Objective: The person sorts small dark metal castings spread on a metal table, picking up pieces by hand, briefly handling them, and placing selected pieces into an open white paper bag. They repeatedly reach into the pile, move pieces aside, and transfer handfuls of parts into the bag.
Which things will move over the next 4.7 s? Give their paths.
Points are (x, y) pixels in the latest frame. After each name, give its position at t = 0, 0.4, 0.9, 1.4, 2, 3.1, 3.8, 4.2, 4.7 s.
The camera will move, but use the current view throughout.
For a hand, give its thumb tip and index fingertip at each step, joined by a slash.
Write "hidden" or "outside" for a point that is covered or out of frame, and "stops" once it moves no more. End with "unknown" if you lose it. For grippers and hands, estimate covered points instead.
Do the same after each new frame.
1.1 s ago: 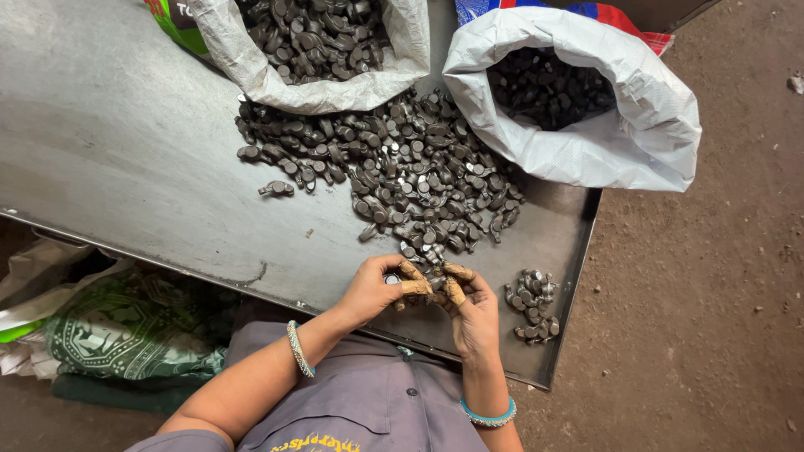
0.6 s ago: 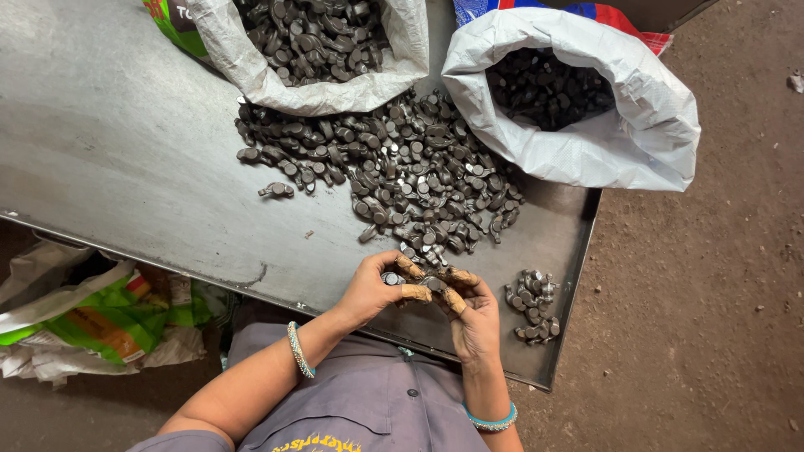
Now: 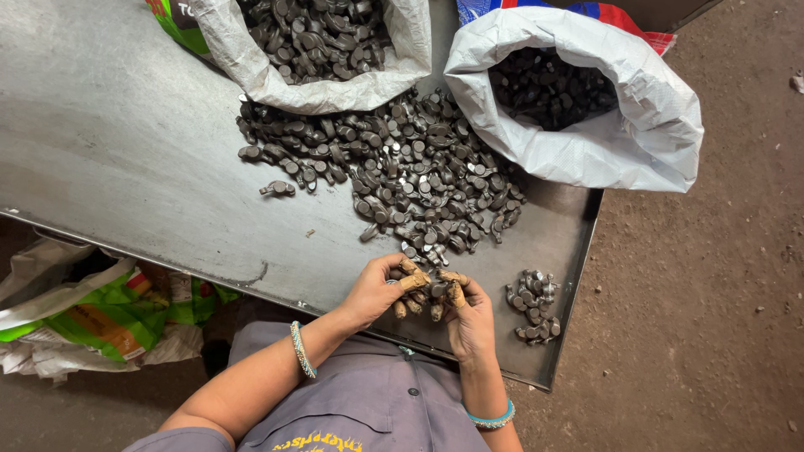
handful of dark metal castings: (410, 291) (398, 287) (401, 286) (412, 296) (405, 299) (409, 290) (406, 311) (406, 302) (375, 275)
small dark metal casting: hidden hidden (454, 262) (442, 285) hidden hidden hidden hidden hidden
left hand: (419, 278)/(421, 278) (401, 257)/(412, 267) (414, 273)/(421, 272) (427, 282)/(427, 289) (409, 266)/(424, 283) (426, 281)/(430, 278) (423, 278)/(430, 290) (409, 265)/(421, 283) (399, 272)/(402, 254)
right hand: (454, 286)/(450, 278) (436, 278)/(443, 266) (471, 275)/(476, 268) (462, 284)/(463, 265) (432, 306)/(436, 293) (470, 286)/(473, 277) (461, 275)/(450, 280) (441, 283)/(440, 279) (440, 295)/(435, 277)

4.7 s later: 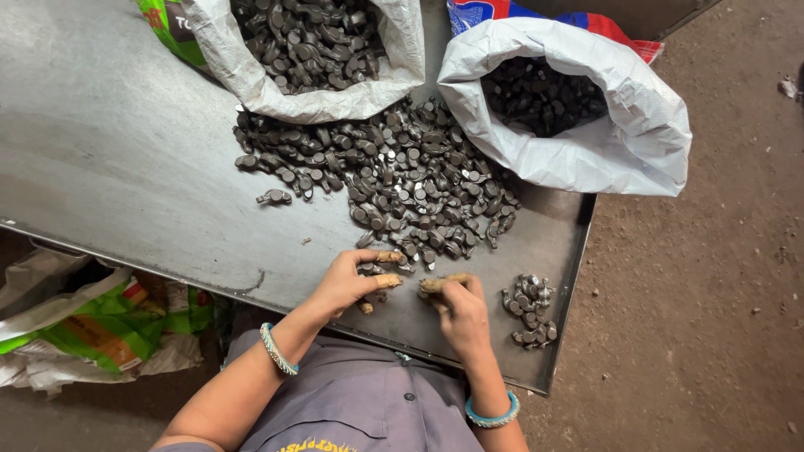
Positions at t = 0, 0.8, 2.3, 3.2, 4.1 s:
handful of dark metal castings: (372, 281) (392, 300) (381, 288) (400, 305) (391, 300)
small dark metal casting: (430, 259) (456, 287) hidden hidden hidden
small dark metal casting: hidden hidden (442, 284) (424, 294) hidden
left hand: (397, 279)/(399, 260) (411, 302)/(414, 279) (384, 257)/(396, 264) (403, 275)/(417, 282) (396, 274)/(412, 276)
right hand: (438, 301)/(432, 283) (458, 297)/(469, 281) (424, 294)/(452, 272) (446, 292)/(443, 281) (459, 281)/(459, 266)

